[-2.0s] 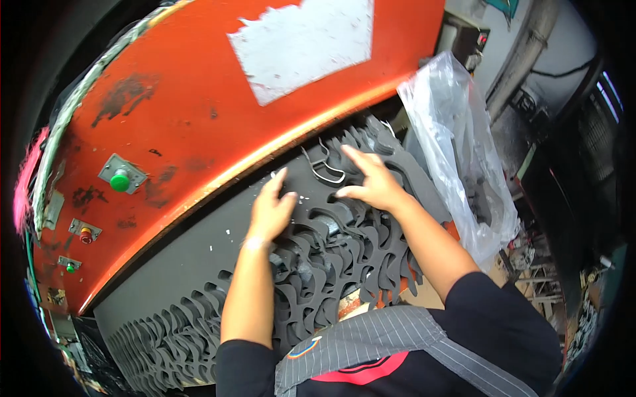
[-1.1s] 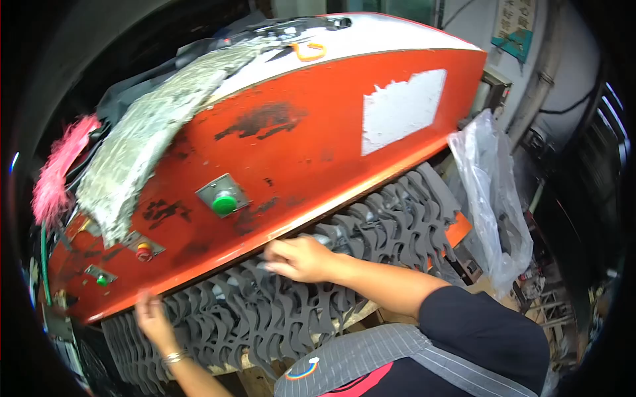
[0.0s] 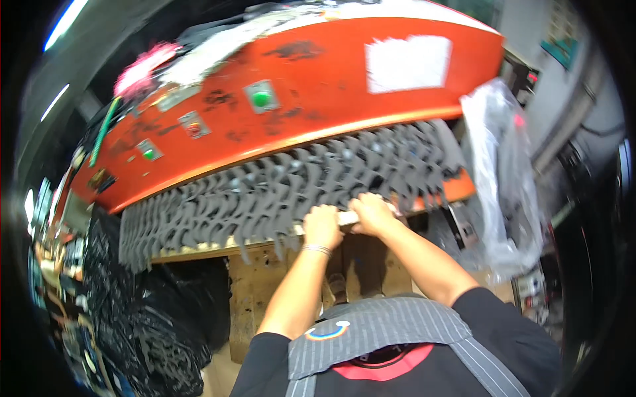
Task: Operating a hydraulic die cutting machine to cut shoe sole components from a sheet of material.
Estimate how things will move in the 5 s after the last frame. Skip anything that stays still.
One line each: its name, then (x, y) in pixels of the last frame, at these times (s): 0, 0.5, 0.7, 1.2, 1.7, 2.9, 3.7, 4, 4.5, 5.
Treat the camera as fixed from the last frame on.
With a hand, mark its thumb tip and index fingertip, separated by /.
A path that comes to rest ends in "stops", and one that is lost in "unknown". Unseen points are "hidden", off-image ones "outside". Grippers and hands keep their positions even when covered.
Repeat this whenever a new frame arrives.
curved metal cutting die: (382, 105) (382, 105) (382, 100) (379, 103) (380, 97) (361, 97) (367, 96) (366, 97) (366, 101) hidden
dark grey foam sheet with cutouts: (288, 189) (312, 171) (324, 154) (324, 154) (324, 154) (324, 154) (324, 154) (336, 158) (288, 168) (288, 168)
sliding press table with wrapped handle: (347, 217) (352, 224) (357, 230) (357, 230) (357, 230) (357, 230) (357, 230) (365, 211) (349, 181) (349, 181)
left hand: (338, 227)/(333, 217) (342, 212)/(331, 208) (371, 136)/(369, 135) (388, 123)/(384, 123) (385, 116)/(384, 115) (358, 100)/(351, 95) (358, 102)/(353, 93) (361, 103)/(355, 93) (297, 98)/(297, 95) (160, 140)/(150, 135)
right hand: (357, 229)/(356, 209) (370, 189)/(368, 182) (386, 119)/(384, 115) (384, 118)/(381, 118) (386, 115)/(380, 116) (367, 108)/(365, 102) (376, 125)/(373, 103) (375, 122)/(377, 99) (382, 105)/(386, 90) (261, 78)/(269, 74)

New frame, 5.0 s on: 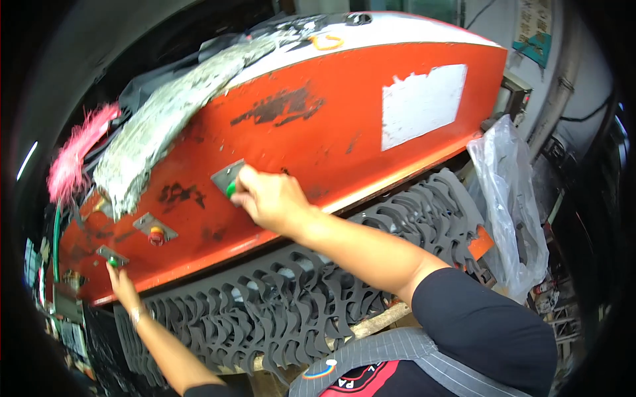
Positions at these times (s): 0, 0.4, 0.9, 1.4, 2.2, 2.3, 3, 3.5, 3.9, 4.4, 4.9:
curved metal cutting die: hidden hidden hidden hidden (359, 188) (364, 185) (379, 157) (342, 183) (339, 189) (347, 188) (346, 193)
dark grey foam sheet with cutouts: (288, 288) (288, 288) (288, 288) (312, 278) (348, 207) (348, 207) (348, 207) (348, 207) (348, 207) (357, 207) (350, 225)
sliding press table with wrapped handle: (376, 323) (376, 323) (377, 322) (367, 312) (379, 319) (379, 319) (379, 319) (379, 319) (379, 319) (394, 300) (392, 306)
left hand: (124, 268)/(111, 259) (329, 356)/(329, 346) (369, 338)/(364, 320) (361, 323)/(350, 308) (376, 208)/(370, 204) (378, 206)/(373, 204) (373, 196)/(367, 185) (316, 177)/(315, 174) (333, 184)/(323, 171) (338, 182)/(329, 166) (339, 186)/(332, 168)
right hand: (242, 200)/(252, 191) (339, 319)/(344, 310) (384, 330)/(382, 309) (377, 314)/(371, 294) (370, 195)/(362, 188) (375, 197)/(367, 191) (377, 160)/(374, 160) (355, 198)/(352, 195) (370, 217)/(354, 179) (371, 217)/(358, 170) (370, 221)/(354, 174)

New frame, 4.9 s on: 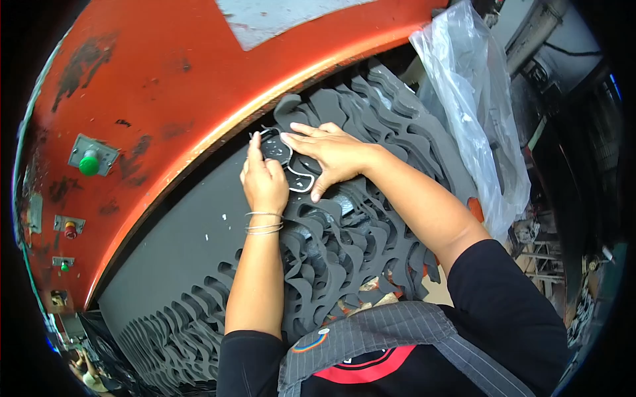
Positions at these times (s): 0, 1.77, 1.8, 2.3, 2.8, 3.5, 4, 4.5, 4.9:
curved metal cutting die: (282, 161) hidden hidden hidden (289, 181) (301, 93) (261, 176) (264, 177) hidden
dark grey foam sheet with cutouts: (285, 243) (288, 270) (288, 270) (264, 277) (251, 260) (251, 260) (251, 260) (268, 256) (256, 276)
sliding press table with wrapped handle: (363, 303) (322, 295) (322, 298) (326, 296) (359, 310) (359, 310) (359, 310) (364, 295) (329, 390)
left hand: (267, 158)/(254, 133) (325, 316)/(310, 312) (327, 315)/(311, 310) (330, 312)/(312, 305) (319, 223)/(311, 216) (313, 191)/(297, 174) (258, 188)/(238, 171) (268, 189)/(243, 170) (111, 274)/(105, 277)
right hand: (320, 198)/(286, 136) (342, 303)/(331, 288) (343, 300)/(333, 286) (349, 297)/(338, 282) (307, 192)/(295, 179) (300, 109)/(306, 113) (291, 215)/(265, 176) (305, 216)/(276, 163) (226, 260)/(200, 206)

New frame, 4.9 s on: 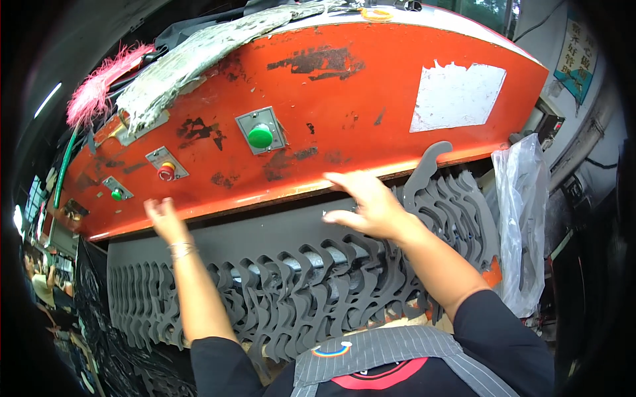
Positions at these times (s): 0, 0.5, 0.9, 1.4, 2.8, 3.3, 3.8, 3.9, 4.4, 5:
curved metal cutting die: hidden hidden hidden hidden (375, 161) (334, 189) (333, 191) (333, 197) hidden hidden
dark grey foam sheet with cutouts: (298, 268) (298, 268) (298, 268) (300, 275) (306, 246) (306, 246) (291, 273) (279, 278) stops
sliding press table with wrapped handle: (397, 322) (397, 322) (381, 358) (391, 361) (409, 268) (409, 268) (394, 328) (368, 337) (368, 337) (323, 343)
left hand: (162, 202)/(149, 202) (159, 275)/(159, 271) (349, 347)/(345, 330) (355, 341)/(343, 330) (366, 216)/(358, 198) (324, 204)/(312, 187) (322, 199)/(312, 183) (281, 190)/(276, 178) (92, 186)/(78, 196) (282, 369)/(273, 348)
right hand: (325, 224)/(328, 177) (288, 277)/(293, 259) (369, 336)/(374, 314) (377, 334)/(381, 312) (369, 168)/(371, 170) (347, 222)/(341, 183) (353, 229)/(344, 184) (356, 224)/(355, 172) (254, 155)/(271, 138) (334, 342)/(352, 331)

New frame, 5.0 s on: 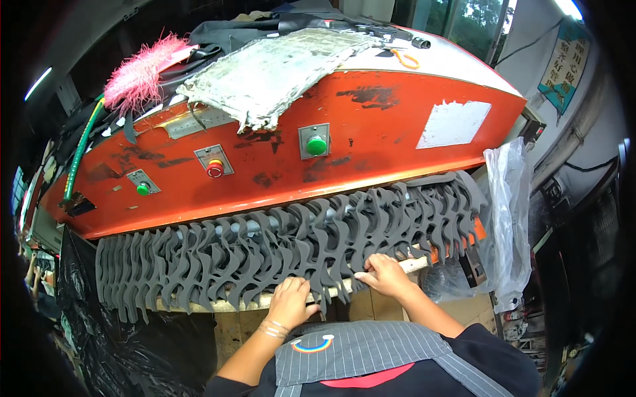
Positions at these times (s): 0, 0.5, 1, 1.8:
dark grey foam sheet with cutouts: (293, 243) (290, 230) (295, 221) (308, 195)
sliding press table with wrapped handle: (343, 286) (333, 279) (340, 283) (393, 258)
left hand: (316, 305)/(309, 285) (314, 297)/(307, 287) (322, 298)/(302, 289) (363, 176)/(359, 172)
right hand: (357, 275)/(369, 267) (348, 276)/(366, 265) (351, 279)/(368, 268) (356, 172)/(351, 171)

